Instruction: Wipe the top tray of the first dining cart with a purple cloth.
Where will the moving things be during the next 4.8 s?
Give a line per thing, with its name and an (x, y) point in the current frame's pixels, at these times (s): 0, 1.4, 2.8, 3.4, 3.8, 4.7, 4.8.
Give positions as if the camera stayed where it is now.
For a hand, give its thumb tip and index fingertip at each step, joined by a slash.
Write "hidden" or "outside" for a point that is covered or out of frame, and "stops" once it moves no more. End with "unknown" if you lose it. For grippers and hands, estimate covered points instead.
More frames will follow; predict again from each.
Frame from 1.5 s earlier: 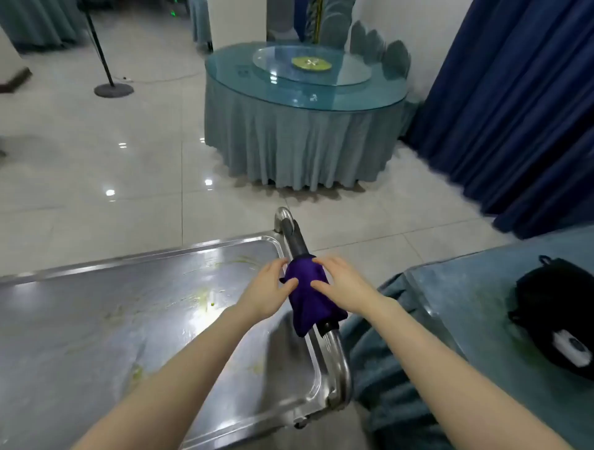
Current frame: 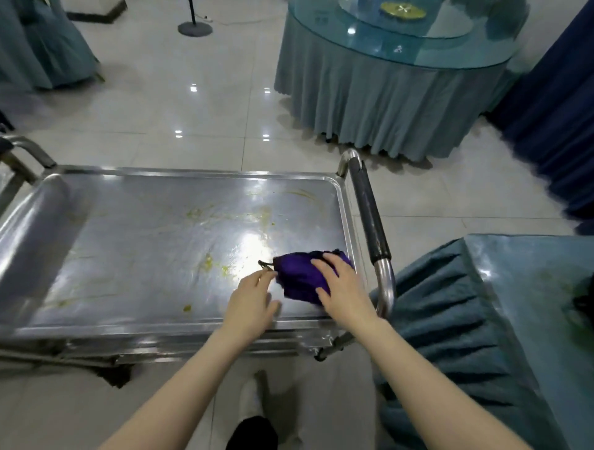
purple cloth with black trim: (311, 276) (311, 277) (265, 222) (254, 234) (251, 222) (246, 293) (244, 265)
left hand: (277, 299)/(275, 274) (257, 297)/(268, 294) (230, 313)/(240, 304) (230, 317)/(239, 302) (233, 312)/(238, 303) (151, 352)/(173, 328) (144, 352)/(167, 328)
right hand: (319, 288)/(316, 259) (296, 293)/(300, 268) (253, 236)/(251, 217) (243, 246)/(237, 229) (239, 237)/(235, 218) (236, 315)/(229, 289) (232, 283)/(230, 257)

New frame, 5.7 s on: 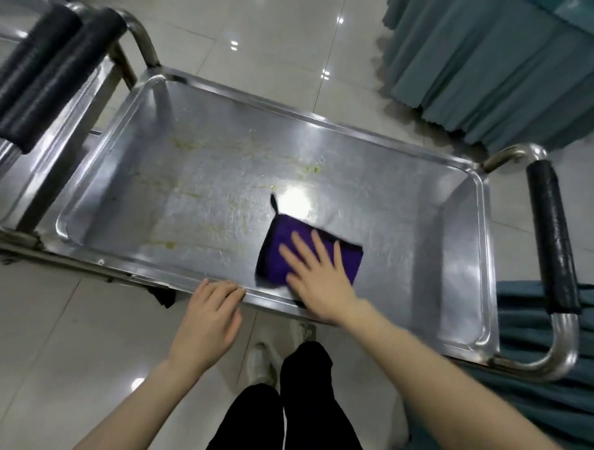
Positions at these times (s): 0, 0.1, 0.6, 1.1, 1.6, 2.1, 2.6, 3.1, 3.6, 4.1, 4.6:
purple cloth with black trim: (309, 256) (304, 289) (315, 181) (334, 143) (300, 185) (261, 203) (235, 164) (226, 154) (204, 138) (188, 148) (152, 197)
left hand: (234, 307)/(240, 292) (235, 308)/(241, 294) (258, 285)/(260, 273) (282, 234)/(281, 222) (241, 238)/(245, 234) (193, 205)/(201, 197) (147, 170)/(158, 163) (105, 102)/(113, 87) (102, 94)/(107, 77) (99, 90)/(105, 76) (96, 87)/(102, 72)
right hand: (290, 276)/(284, 247) (286, 312)/(278, 282) (297, 197)/(297, 174) (318, 155)/(318, 137) (287, 204)/(278, 182) (239, 226)/(239, 200) (204, 159)/(214, 131) (199, 140)/(208, 118) (173, 127)/(182, 102) (155, 135)/(159, 114) (115, 197)/(112, 170)

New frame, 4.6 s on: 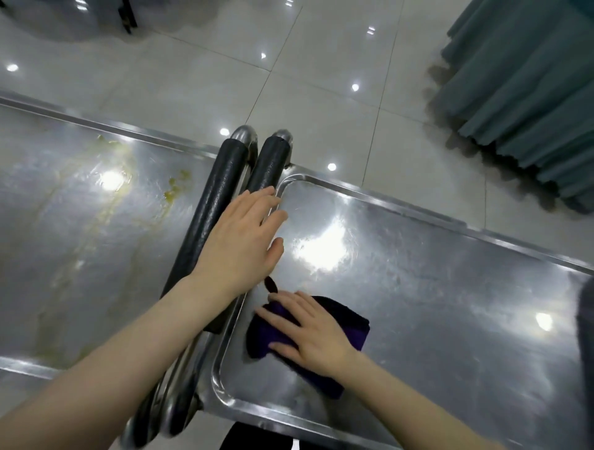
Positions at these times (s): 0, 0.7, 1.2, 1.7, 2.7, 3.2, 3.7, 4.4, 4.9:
purple cloth with black trim: (309, 341) (292, 341) (296, 398) (298, 375) (409, 378) (338, 361) (447, 388) (560, 440) outside
left hand: (276, 238)/(278, 217) (267, 236)/(273, 224) (254, 273)/(256, 263) (240, 359)/(243, 328) (259, 349)/(251, 317) (281, 346)/(278, 320) (379, 377)/(380, 355) (505, 395)/(490, 374) (520, 403)/(498, 377)
right hand: (268, 339)/(261, 304) (252, 338)/(244, 303) (256, 395)/(249, 357) (273, 341)/(290, 310) (405, 347)/(431, 335) (321, 331)/(334, 301) (433, 355)/(450, 334) (542, 400)/(556, 378) outside

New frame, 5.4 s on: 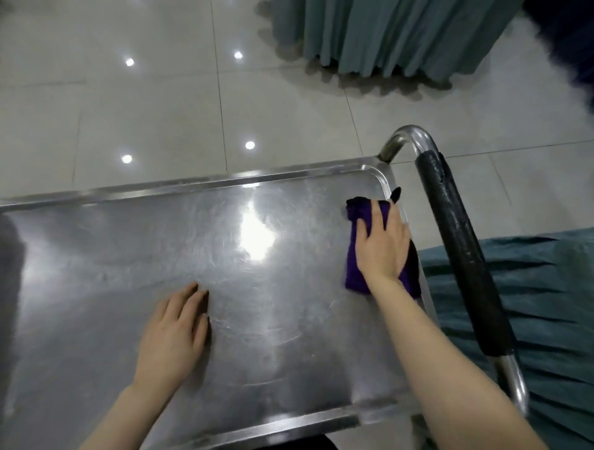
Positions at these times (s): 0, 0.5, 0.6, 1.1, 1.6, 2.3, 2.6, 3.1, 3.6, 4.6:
purple cloth with black trim: (381, 248) (294, 247) (352, 224) (245, 238) (264, 216) (214, 247) (146, 276) (48, 280) (123, 241) outside
left hand: (204, 315)/(199, 297) (190, 313)/(186, 302) (185, 314)/(181, 303) (187, 311)/(185, 303) (167, 328)/(168, 311) (110, 345)/(110, 323) (43, 367)/(53, 341) outside outside outside
right hand: (362, 222)/(377, 204) (269, 228)/(274, 204) (334, 202)/(347, 182) (213, 223)/(212, 196) (236, 199)/(245, 173) (186, 230)/(197, 203) (114, 264)/(116, 233) (6, 268)/(14, 239) (96, 218)/(112, 195) outside

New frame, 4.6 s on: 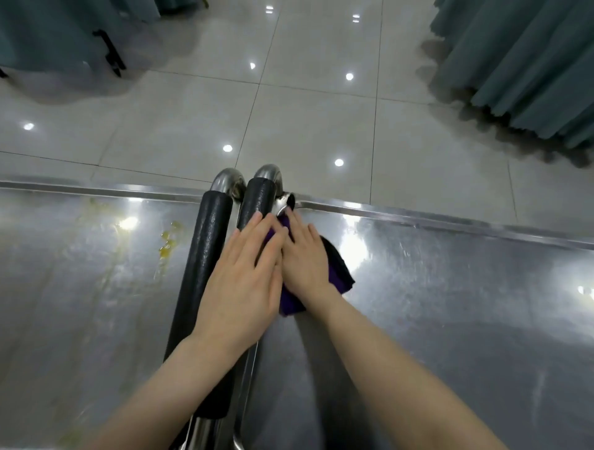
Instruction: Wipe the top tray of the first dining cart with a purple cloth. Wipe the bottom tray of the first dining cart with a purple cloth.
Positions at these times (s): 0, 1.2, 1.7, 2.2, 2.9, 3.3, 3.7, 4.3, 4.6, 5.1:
purple cloth with black trim: (307, 263) outside outside outside outside (351, 419) (337, 392) (325, 337) (326, 386) (307, 373)
left hand: (274, 263)/(279, 229) outside/(312, 436) outside outside outside (290, 425)/(287, 404) (294, 393)/(287, 371) (294, 400)/(286, 369) (293, 393)/(287, 372) (287, 403)/(279, 381)
right hand: (274, 241)/(277, 213) outside outside outside outside (335, 410)/(332, 392) (312, 385)/(310, 364) (307, 336)/(304, 317) (306, 386)/(297, 366) (283, 377)/(272, 360)

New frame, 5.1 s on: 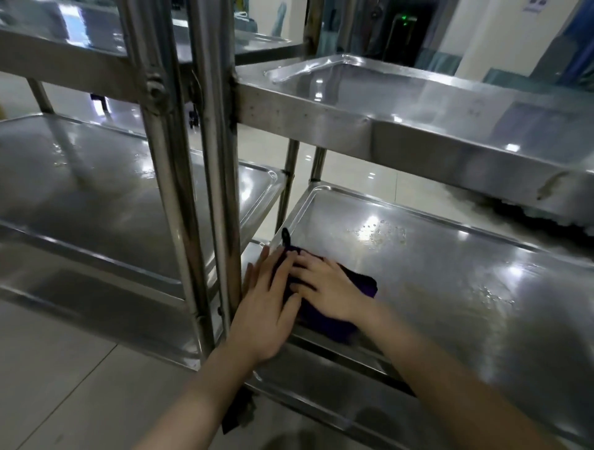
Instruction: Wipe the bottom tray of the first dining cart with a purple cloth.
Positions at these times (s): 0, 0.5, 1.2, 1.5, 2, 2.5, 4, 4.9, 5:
purple cloth with black trim: (326, 293) (316, 276) (361, 342) (465, 380) (407, 377) (389, 303) (488, 319) (583, 421) (571, 393)
left hand: (296, 289)/(293, 249) (298, 290)/(296, 250) (307, 307)/(310, 268) (305, 309)/(312, 273) (306, 312)/(313, 273) (307, 308)/(311, 267) (430, 355)/(432, 313) (480, 362)/(472, 339) (501, 377)/(490, 341)
right hand: (291, 282)/(278, 266) (290, 261)/(280, 246) (333, 318)/(323, 295) (436, 346)/(435, 321) (384, 348)/(376, 322) (365, 285)/(359, 265) (468, 298)/(460, 279) (546, 396)/(519, 357) (539, 364)/(520, 335)

